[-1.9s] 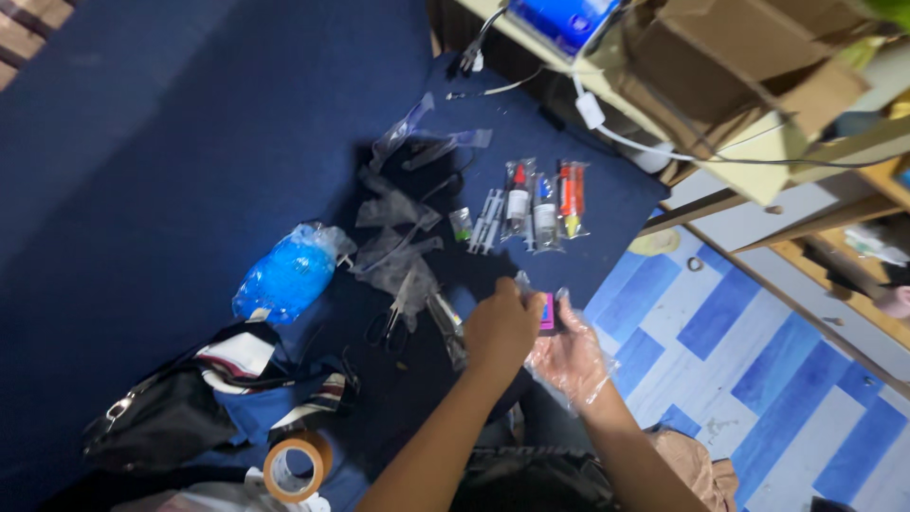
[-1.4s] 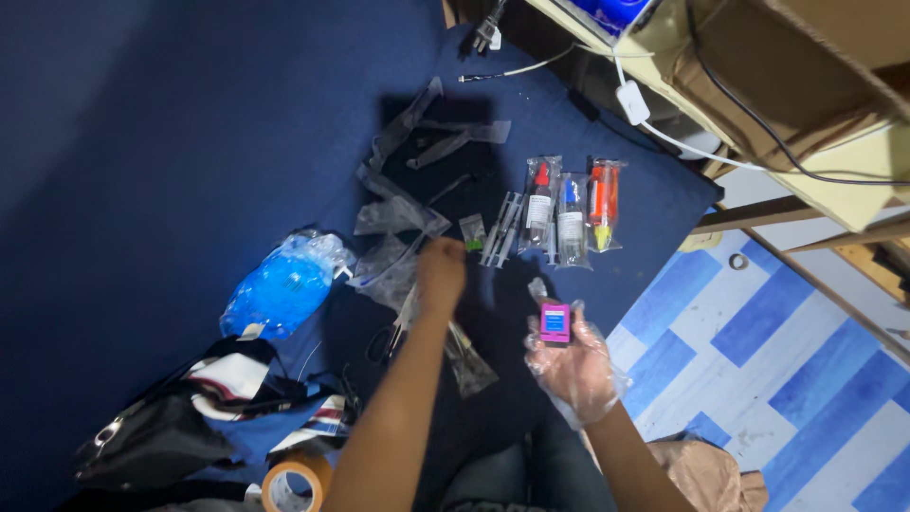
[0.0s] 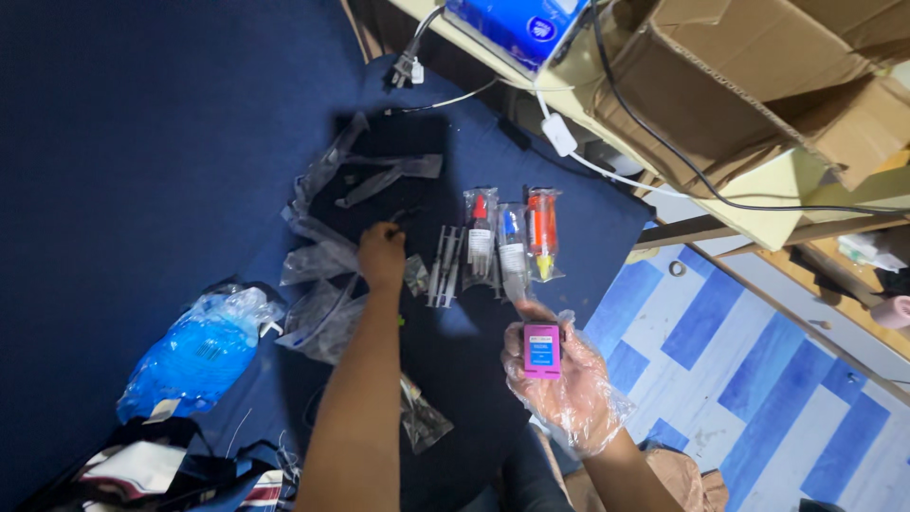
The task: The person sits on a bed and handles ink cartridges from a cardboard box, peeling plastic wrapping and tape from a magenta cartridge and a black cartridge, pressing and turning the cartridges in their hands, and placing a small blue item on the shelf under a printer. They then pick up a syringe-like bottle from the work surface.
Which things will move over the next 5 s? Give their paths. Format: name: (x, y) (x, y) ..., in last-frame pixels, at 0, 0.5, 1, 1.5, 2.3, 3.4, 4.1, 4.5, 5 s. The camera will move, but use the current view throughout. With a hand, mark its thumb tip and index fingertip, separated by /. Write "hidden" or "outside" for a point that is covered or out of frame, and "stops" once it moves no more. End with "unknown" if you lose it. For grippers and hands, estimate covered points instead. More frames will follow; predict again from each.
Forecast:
magenta-topped ink cartridge: (542, 348) (576, 357) (630, 383) (611, 408) (517, 391) (548, 401) (647, 451) (711, 500) outside
black plastic cartridge clip: (400, 222) (471, 265) (619, 410) (587, 399) (539, 387) hidden (677, 440) (738, 483) (787, 507)
left hand: (403, 234)/(394, 227) (480, 304)/(454, 257) (634, 458)/(641, 365) (627, 438)/(568, 393) (532, 389)/(490, 361) (588, 401)/(555, 367) outside/(628, 447) outside outside
right hand: (572, 327)/(522, 306) (616, 340)/(559, 307) (681, 360)/(616, 314) (668, 372)/(607, 327) (565, 372)/(530, 340) (589, 355)/(564, 320) (767, 423)/(664, 355) (813, 442)/(695, 370) (891, 492)/(756, 412)

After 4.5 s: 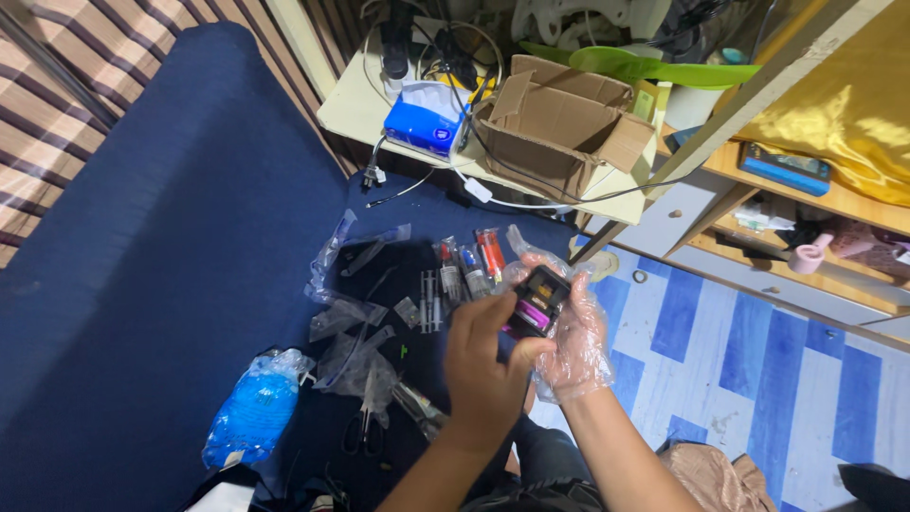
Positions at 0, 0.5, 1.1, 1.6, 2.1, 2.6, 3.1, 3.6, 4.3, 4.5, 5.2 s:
magenta-topped ink cartridge: (536, 309) (552, 306) (569, 316) (583, 329) (583, 341) (554, 317) (530, 301) (536, 298) (536, 301) (536, 304) (526, 306)
black plastic cartridge clip: (545, 294) (561, 291) (588, 300) (597, 312) (595, 318) (565, 296) (541, 283) (545, 279) (547, 283) stops
left hand: (554, 340)/(511, 299) (574, 338)/(531, 297) (572, 354)/(532, 300) (594, 374)/(553, 314) (605, 382)/(554, 334) (564, 342)/(534, 303) (544, 324)/(515, 282) (542, 335)/(510, 295) (542, 336)/(511, 290) (542, 338)/(508, 294) (529, 344)/(498, 296)
right hand: (589, 273)/(530, 261) (607, 271)/(552, 263) (645, 289)/(592, 255) (649, 293)/(599, 269) (652, 270)/(594, 284) (604, 255)/(563, 273) (579, 250)/(533, 262) (582, 242)/(538, 258) (590, 246)/(543, 259) (597, 244)/(544, 259) (601, 250)/(546, 261)

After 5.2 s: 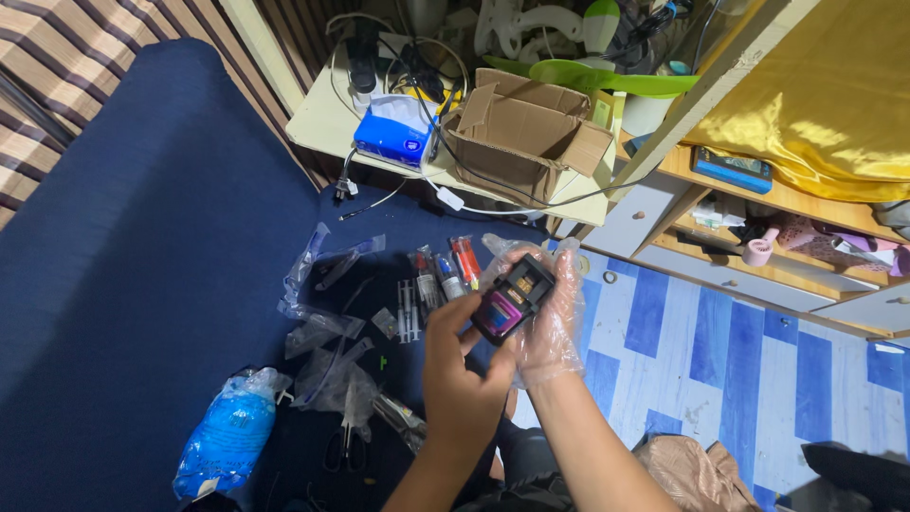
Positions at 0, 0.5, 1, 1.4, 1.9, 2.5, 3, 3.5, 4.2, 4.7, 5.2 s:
magenta-topped ink cartridge: (503, 309) (510, 312) (512, 314) (512, 315) (519, 312) (523, 322) (516, 323) (530, 342) (545, 327) (575, 368) (596, 392)
black plastic cartridge clip: (522, 289) (527, 292) (529, 293) (527, 296) (528, 296) (528, 303) (515, 304) (532, 325) (541, 299) (578, 334) (599, 353)
left hand: (508, 346)/(476, 300) (519, 344)/(481, 303) (522, 342)/(484, 302) (523, 342)/(485, 300) (536, 338)/(495, 293) (543, 357)/(501, 272) (535, 360)/(479, 267) (546, 395)/(505, 283) (562, 369)/(488, 295) (585, 419)/(525, 319) (612, 455)/(544, 331)
right hand: (571, 250)/(520, 264) (579, 250)/(525, 266) (575, 250)/(528, 265) (569, 259)/(527, 269) (565, 257)/(527, 267) (542, 261)/(509, 240) (541, 362)/(532, 276) (534, 397)/(550, 284) (589, 325)/(518, 277) (646, 382)/(552, 289) (644, 363)/(565, 306)

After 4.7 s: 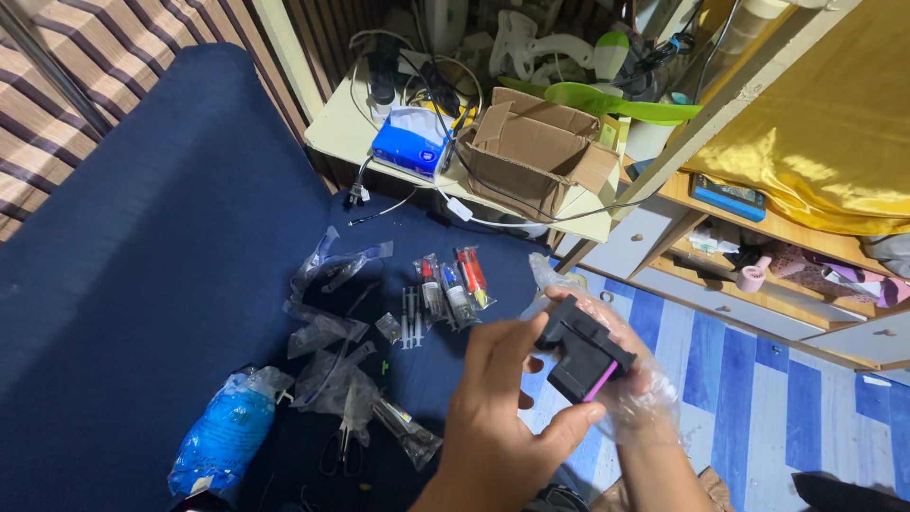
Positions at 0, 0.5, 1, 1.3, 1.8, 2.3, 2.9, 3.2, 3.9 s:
magenta-topped ink cartridge: (583, 368) (603, 390) (522, 369) (534, 370) (523, 362) (486, 359) (490, 375) (495, 404) (544, 437)
black plastic cartridge clip: (586, 336) (606, 353) (563, 359) (565, 355) (549, 355) (518, 343) (522, 360) (527, 382) (546, 414)
left hand: (592, 415)/(537, 317) (618, 449)/(555, 330) (475, 351)/(536, 331) (500, 362)/(532, 341) (485, 349)/(519, 325) (439, 346)/(497, 305) (447, 394)/(499, 312) (464, 460)/(503, 322) (537, 505)/(513, 354)
right hand: (651, 382)/(559, 296) (650, 361)/(572, 311) (559, 376)/(556, 323) (582, 396)/(561, 322) (559, 388)/(554, 321) (476, 384)/(545, 300) (472, 411)/(531, 318) (506, 454)/(541, 338) (577, 486)/(568, 343)

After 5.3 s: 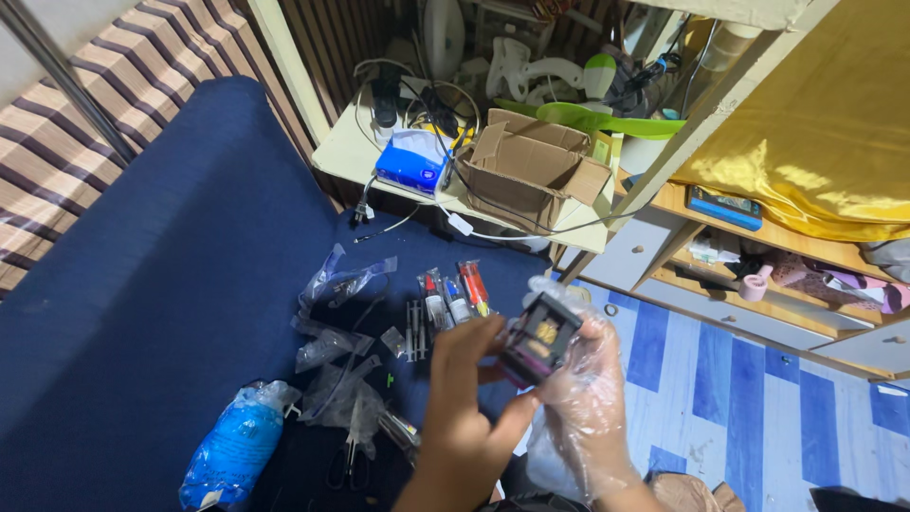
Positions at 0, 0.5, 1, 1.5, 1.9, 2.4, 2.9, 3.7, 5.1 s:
magenta-topped ink cartridge: (533, 351) (507, 357) (504, 346) (542, 354) (558, 345) (582, 336) (520, 330) (519, 366) (561, 391)
black plastic cartridge clip: (545, 334) (525, 347) (518, 329) (536, 320) (536, 322) (548, 334) (529, 306) (541, 363) (587, 385)
left hand: (531, 398)/(494, 322) (514, 400)/(485, 322) (523, 367)/(481, 303) (563, 383)/(532, 339) (571, 390)/(536, 352) (522, 378)/(507, 359) (528, 380)/(503, 320) (524, 415)/(503, 340) (564, 445)/(534, 358)
right hand: (538, 374)/(562, 312) (555, 369)/(539, 315) (571, 358)/(521, 292) (572, 334)/(532, 304) (586, 305)/(516, 303) (617, 301)/(527, 308) (563, 320)/(525, 280) (528, 404)/(537, 323) (600, 448)/(589, 341)

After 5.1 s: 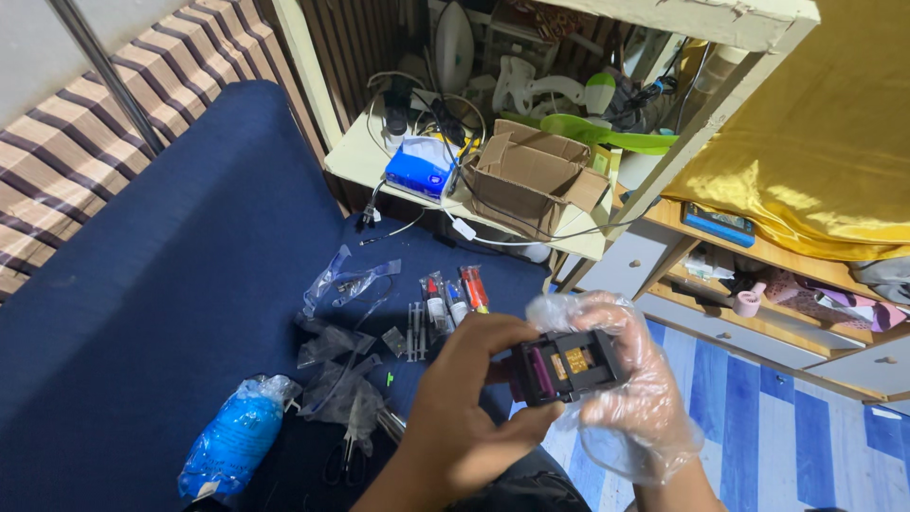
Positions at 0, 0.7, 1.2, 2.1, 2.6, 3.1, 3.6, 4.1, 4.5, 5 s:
magenta-topped ink cartridge: (552, 368) (543, 360) (548, 371) (526, 342) (504, 360) (520, 371) (512, 368) (498, 357) (494, 354) (492, 352)
black plastic cartridge clip: (576, 363) (567, 355) (576, 365) (573, 333) (511, 319) (513, 330) (504, 320) (500, 310) (499, 306) (498, 303)
left hand: (552, 416)/(527, 335) (543, 403)/(521, 331) (551, 411)/(524, 333) (530, 379)/(503, 310) (472, 351)/(445, 323) (378, 413)/(370, 418) (464, 364)/(463, 352) (484, 366)/(480, 344) stops
right hand: (586, 421)/(580, 327) (566, 405)/(569, 324) (564, 407)/(580, 329) (571, 372)/(577, 305) (538, 310)/(506, 296) (534, 318)/(504, 316) (522, 307)/(498, 306) (516, 299)/(499, 290) stops

